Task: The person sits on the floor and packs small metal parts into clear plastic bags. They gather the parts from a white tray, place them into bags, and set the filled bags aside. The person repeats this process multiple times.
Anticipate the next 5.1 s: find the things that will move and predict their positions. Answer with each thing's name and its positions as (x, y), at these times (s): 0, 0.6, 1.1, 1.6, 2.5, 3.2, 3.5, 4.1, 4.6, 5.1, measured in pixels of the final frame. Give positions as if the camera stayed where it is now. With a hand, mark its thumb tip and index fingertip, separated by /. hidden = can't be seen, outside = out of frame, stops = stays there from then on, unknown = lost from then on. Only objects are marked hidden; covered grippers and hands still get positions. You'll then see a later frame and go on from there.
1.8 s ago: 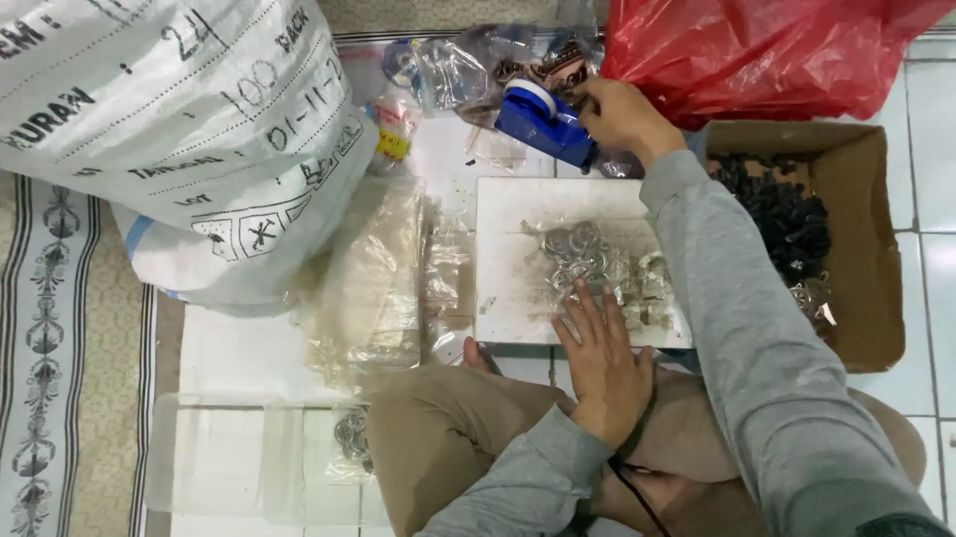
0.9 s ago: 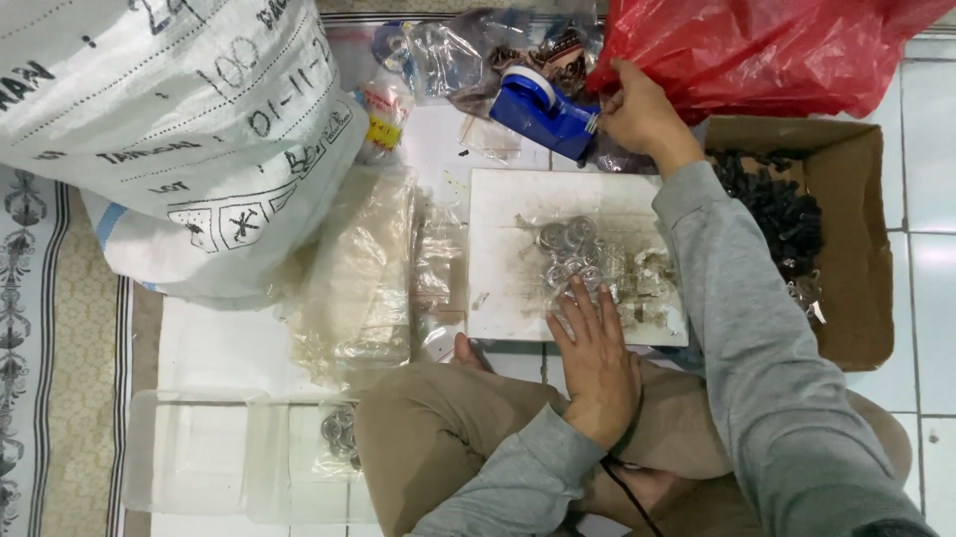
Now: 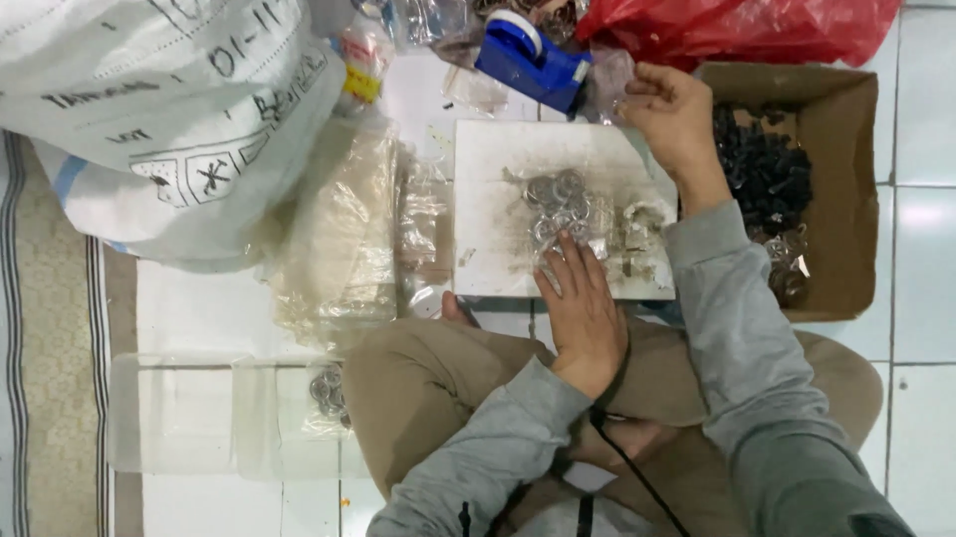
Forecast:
clear plastic bag filled with metal parts: (560, 209) (563, 210) (559, 211) (566, 217) (614, 259) (615, 253) (604, 246) (623, 259) (590, 246) (593, 241)
strip of clear tape: (627, 92) (589, 211) (574, 219) hidden hidden hidden hidden hidden hidden hidden
left hand: (616, 301)/(582, 243) (609, 296)/(581, 248) (584, 289)/(570, 250) (592, 293)/(582, 255) (568, 239)/(574, 244) (593, 248)/(577, 235) (571, 231)/(559, 222) (577, 259)/(573, 207) (552, 245)/(525, 231) (556, 243)/(550, 236)
right hand: (616, 106)/(635, 69) (586, 225)/(587, 193) (577, 229)/(582, 207) (569, 241)/(628, 211) (630, 269)/(643, 205) (641, 240)/(649, 233) (640, 218)/(641, 217) (644, 248)/(658, 209) (624, 233)/(642, 219) (633, 233)/(633, 224)

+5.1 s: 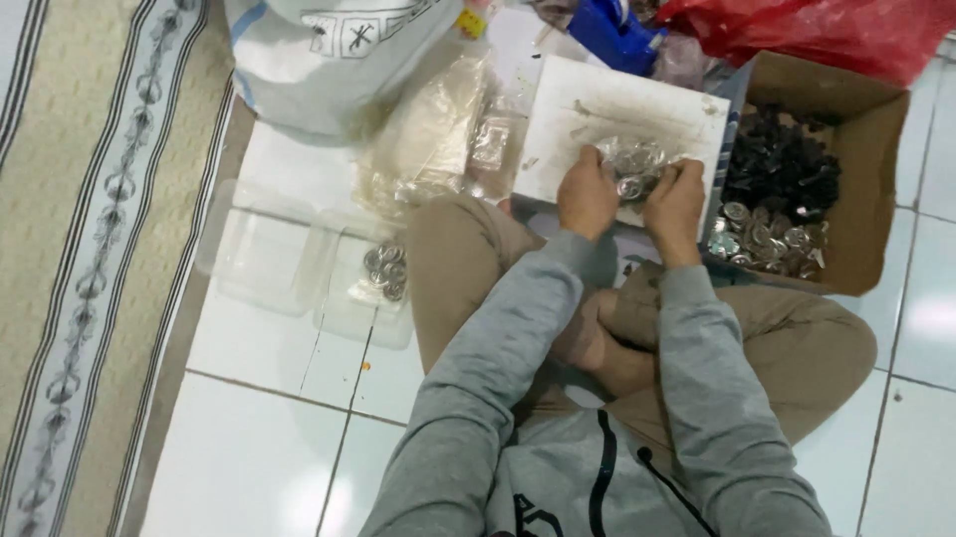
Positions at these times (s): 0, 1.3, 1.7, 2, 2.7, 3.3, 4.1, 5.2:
clear plastic bag filled with metal parts: (638, 169) (368, 264) (372, 257) stops
left hand: (606, 167)/(601, 164) (387, 273)/(357, 260) (397, 266)/(360, 251) (391, 263)/(370, 259) (749, 232)/(767, 213) (779, 247)/(778, 248) (783, 244)/(789, 242) (627, 142)/(625, 139)
right hand: (673, 171)/(674, 167) (374, 248)/(373, 235) (431, 323)/(433, 261) (526, 350)/(519, 292) (814, 261)/(827, 225) (818, 250)/(807, 258) (805, 254)/(803, 248) (633, 157)/(642, 136)

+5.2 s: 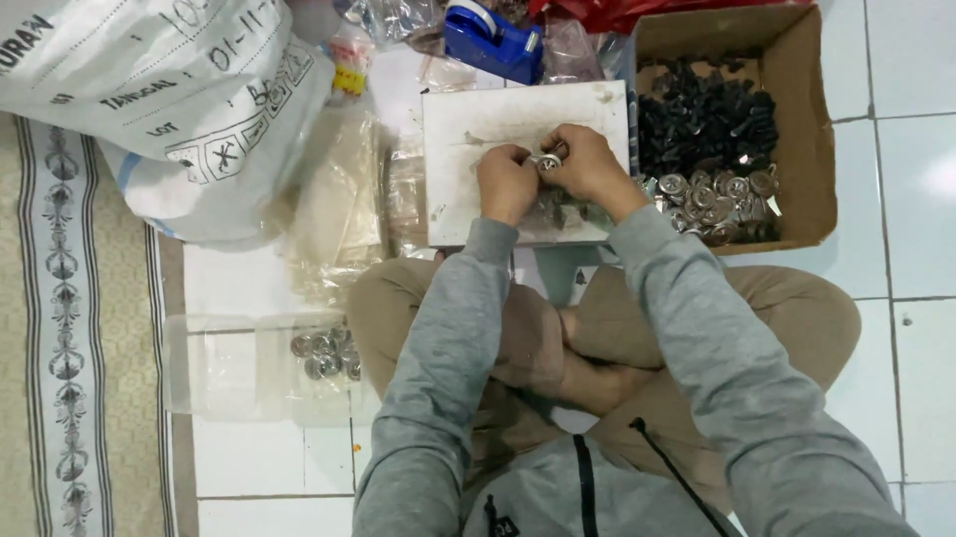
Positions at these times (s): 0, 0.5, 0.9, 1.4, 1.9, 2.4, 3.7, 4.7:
bunch of round silver metal parts: (545, 163) (547, 169) (551, 178) (551, 169) (544, 169) (544, 173) (516, 154) (528, 152)
left hand: (529, 161)/(528, 156) (543, 160)/(524, 154) (525, 155)/(523, 154) (556, 159)/(535, 150) (628, 277)/(631, 274) (555, 178)/(497, 128) (516, 191)/(521, 177) (564, 177)/(527, 138)
right hand: (542, 173)/(546, 146) (554, 172)/(564, 163) (552, 167)/(565, 175) (694, 135)/(702, 142) (725, 162)/(737, 166) (543, 260)/(543, 211) (553, 186)/(557, 151) (804, 183)/(804, 182)

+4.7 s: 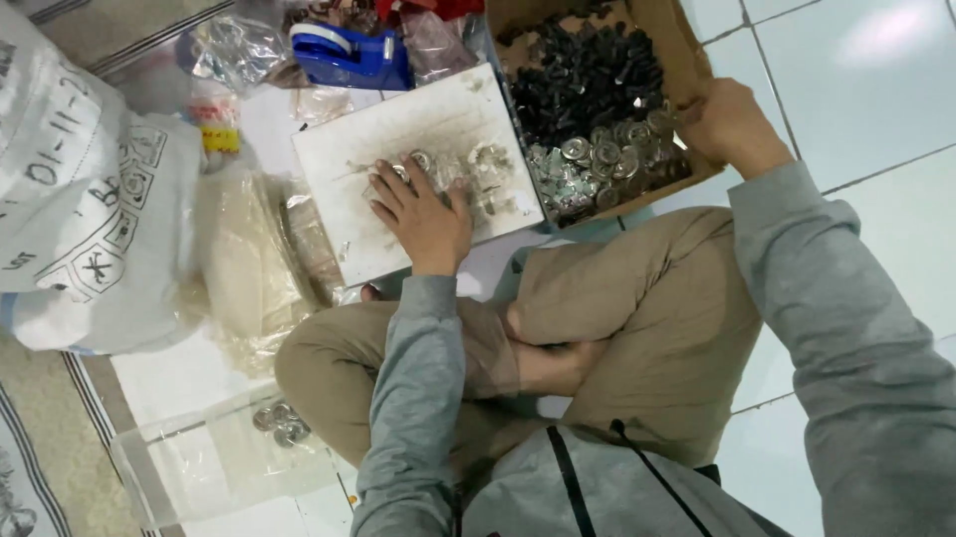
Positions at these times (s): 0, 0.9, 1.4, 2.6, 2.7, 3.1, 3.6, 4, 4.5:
bunch of round silver metal parts: (417, 169) (404, 177) (404, 177) (433, 175) (430, 174) (432, 183) (436, 182) (431, 186) (440, 180)
left hand: (452, 186)/(404, 158) (596, 160)/(596, 139) (617, 158)/(617, 131) (420, 192)/(408, 157) (411, 194)/(401, 161) (392, 137)/(382, 101) (413, 176)/(407, 167) (399, 167)/(395, 151) (420, 177)/(409, 158)
right hand: (688, 118)/(690, 116) (629, 168)/(628, 146) (626, 161)/(631, 142) (439, 177)/(427, 156) (447, 169)/(434, 147) (439, 190)/(427, 154) (439, 188)/(431, 163) (430, 161)/(425, 156) (397, 93)/(403, 81)

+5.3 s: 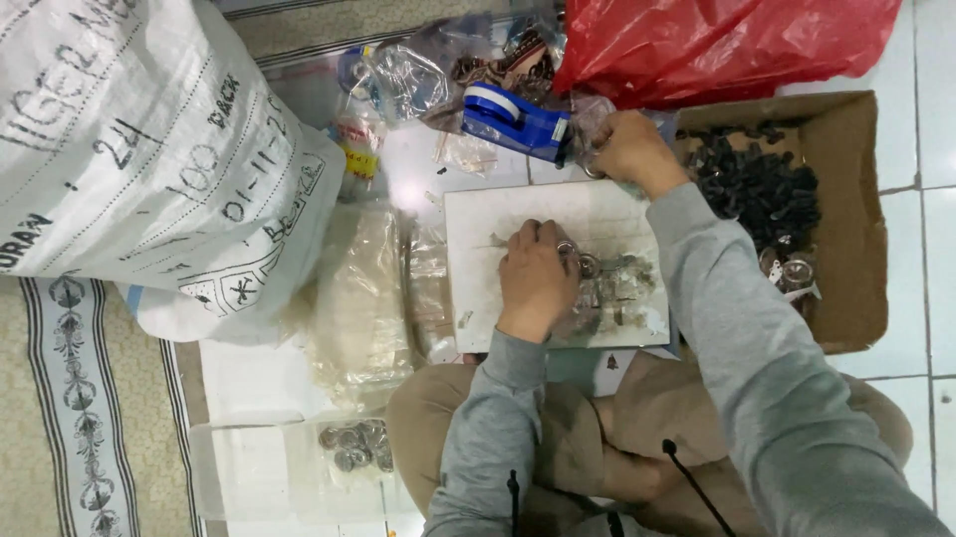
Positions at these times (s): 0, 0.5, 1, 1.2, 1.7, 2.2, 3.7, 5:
bunch of round silver metal parts: (572, 263) (558, 265) (564, 273) (559, 271) (553, 267) (557, 269) (549, 265) (549, 265)
left hand: (573, 262)/(551, 233) (556, 288)/(519, 251) (602, 341)/(567, 286) (598, 337)/(560, 283) (598, 336)/(539, 285) (608, 331)/(554, 280) (630, 336)/(643, 305) (721, 255)/(721, 252)
right hand: (595, 166)/(597, 144) (589, 260)/(580, 230) (619, 316)/(617, 275) (610, 324)/(606, 287) (610, 290)/(616, 272) (649, 289)/(644, 286) (743, 288)/(742, 268) (750, 261)/(741, 251)

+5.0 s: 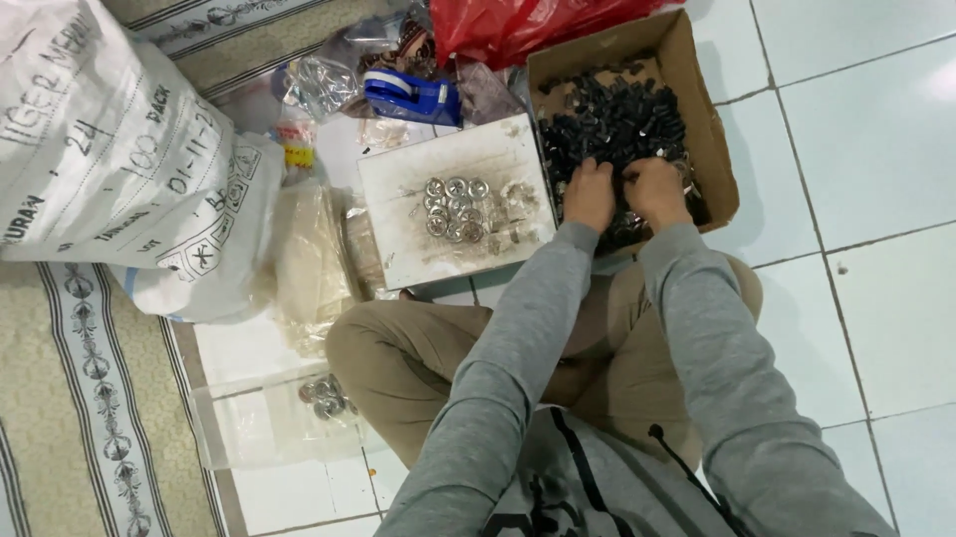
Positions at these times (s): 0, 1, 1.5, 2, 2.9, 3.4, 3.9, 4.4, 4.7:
bunch of round silver metal parts: (456, 207) (470, 203) (454, 207) (445, 217) (446, 226) stops
empty clear plastic bag: hidden hidden hidden (318, 275) (273, 309) (347, 294) (393, 315) (392, 353) (388, 349)
left hand: (603, 177)/(605, 176) (464, 211)/(442, 182) (437, 208)/(414, 190) (310, 305)/(316, 313) (236, 302)/(238, 301) (324, 261)/(315, 257) (400, 312)/(377, 297) (399, 370)/(399, 361) (400, 379)/(400, 367)
right hand: (630, 178)/(622, 172) (492, 203)/(480, 177) (475, 225)/(471, 190) (473, 229)/(473, 194) (480, 226)/(481, 192) (384, 322)/(386, 268) (408, 301)/(399, 294) (425, 339)/(409, 332) (425, 355)/(410, 330)

